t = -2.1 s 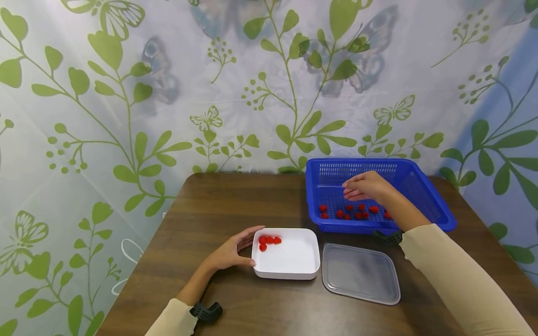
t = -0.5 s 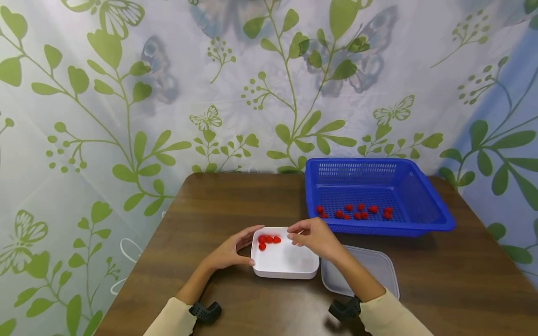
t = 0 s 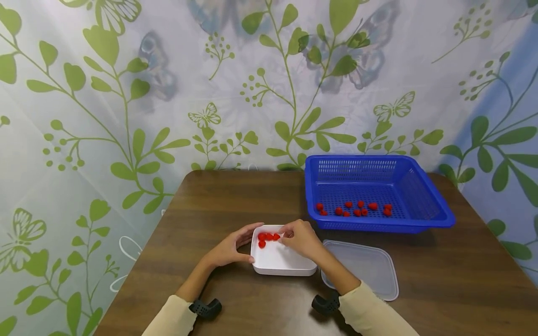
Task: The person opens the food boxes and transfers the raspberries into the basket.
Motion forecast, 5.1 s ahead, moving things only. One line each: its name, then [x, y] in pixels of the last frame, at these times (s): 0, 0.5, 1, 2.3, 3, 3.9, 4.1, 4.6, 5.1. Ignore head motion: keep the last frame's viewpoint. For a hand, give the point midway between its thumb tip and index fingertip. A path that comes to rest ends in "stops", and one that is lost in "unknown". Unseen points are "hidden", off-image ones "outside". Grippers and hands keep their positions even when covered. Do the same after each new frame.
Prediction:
red raspberry: [276, 237] [276, 237] [277, 239] [282, 237] [284, 227] [315, 198] [325, 193] [360, 185] [372, 183]
right hand: [283, 238] [279, 240] [279, 241] [284, 239] [287, 229] [319, 197] [332, 191] [365, 182] [377, 182]

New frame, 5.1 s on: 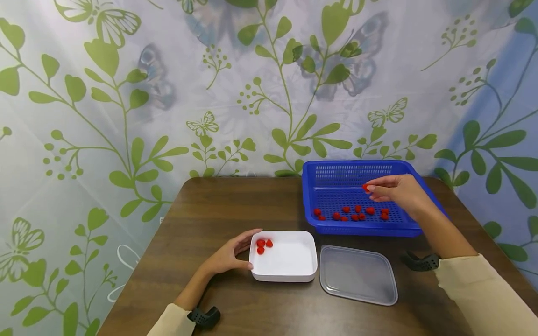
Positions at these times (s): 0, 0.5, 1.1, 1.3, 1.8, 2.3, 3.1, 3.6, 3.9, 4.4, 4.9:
red raspberry: [367, 187] [374, 195] [381, 203] [376, 208] stops
right hand: [373, 186] [381, 195] [388, 203] [388, 200] [377, 192] [341, 215] [290, 241] [281, 241] [279, 239] stops

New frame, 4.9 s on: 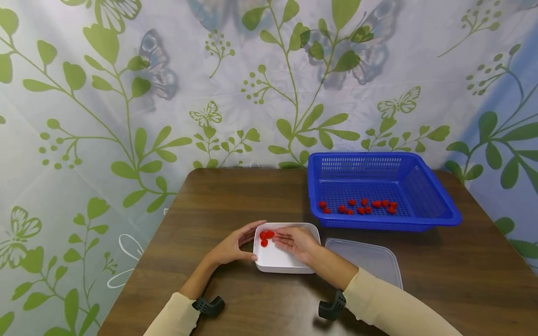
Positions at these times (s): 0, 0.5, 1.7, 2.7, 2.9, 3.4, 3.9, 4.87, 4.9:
red raspberry: [270, 234] [269, 234] [268, 232] [269, 237] [267, 254] [267, 254] [259, 259] stops
right hand: [281, 232] [277, 232] [275, 232] [278, 237] [280, 236] [277, 248] [268, 249] [261, 257] [262, 257]

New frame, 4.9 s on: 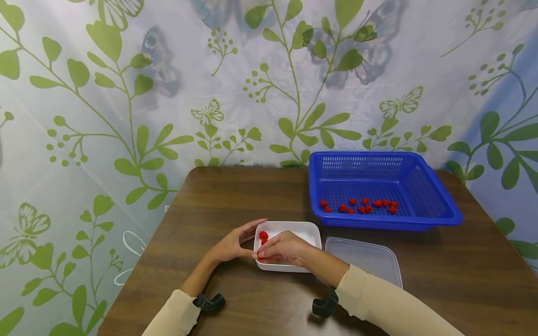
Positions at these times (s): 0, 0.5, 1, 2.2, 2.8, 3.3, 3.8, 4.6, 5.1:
red raspberry: [261, 258] [268, 248] [281, 235] [316, 205] [332, 194] [350, 186] [369, 179] [396, 182] [397, 186]
right hand: [263, 255] [272, 246] [285, 234] [322, 205] [339, 193] [356, 184] [376, 178] [402, 181] [401, 184]

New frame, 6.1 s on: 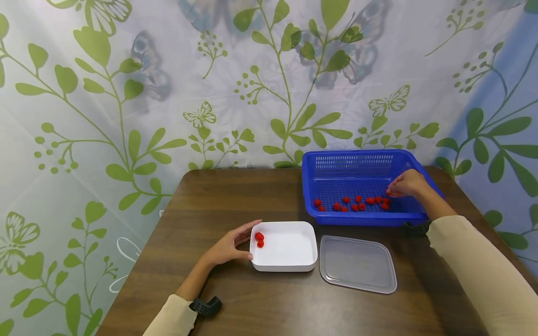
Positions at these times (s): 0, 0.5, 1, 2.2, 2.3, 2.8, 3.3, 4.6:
right hand: [394, 191] [394, 176] [374, 178] [296, 225] [291, 227] [276, 237] [269, 241] [263, 241]

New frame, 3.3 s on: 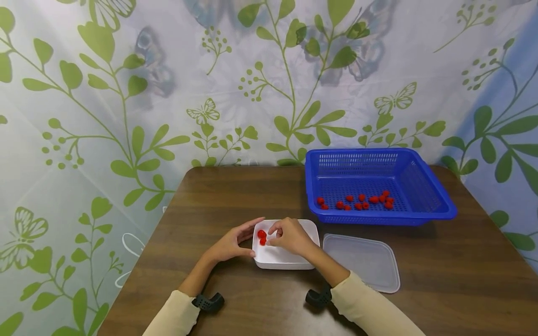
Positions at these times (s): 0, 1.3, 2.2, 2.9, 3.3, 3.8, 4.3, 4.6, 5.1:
red raspberry: [261, 234] [261, 236] [265, 235] [275, 220] [285, 210] [295, 200] [303, 195] [311, 190] [326, 183]
right hand: [271, 239] [266, 239] [270, 238] [280, 223] [289, 213] [300, 204] [309, 198] [316, 193] [331, 185]

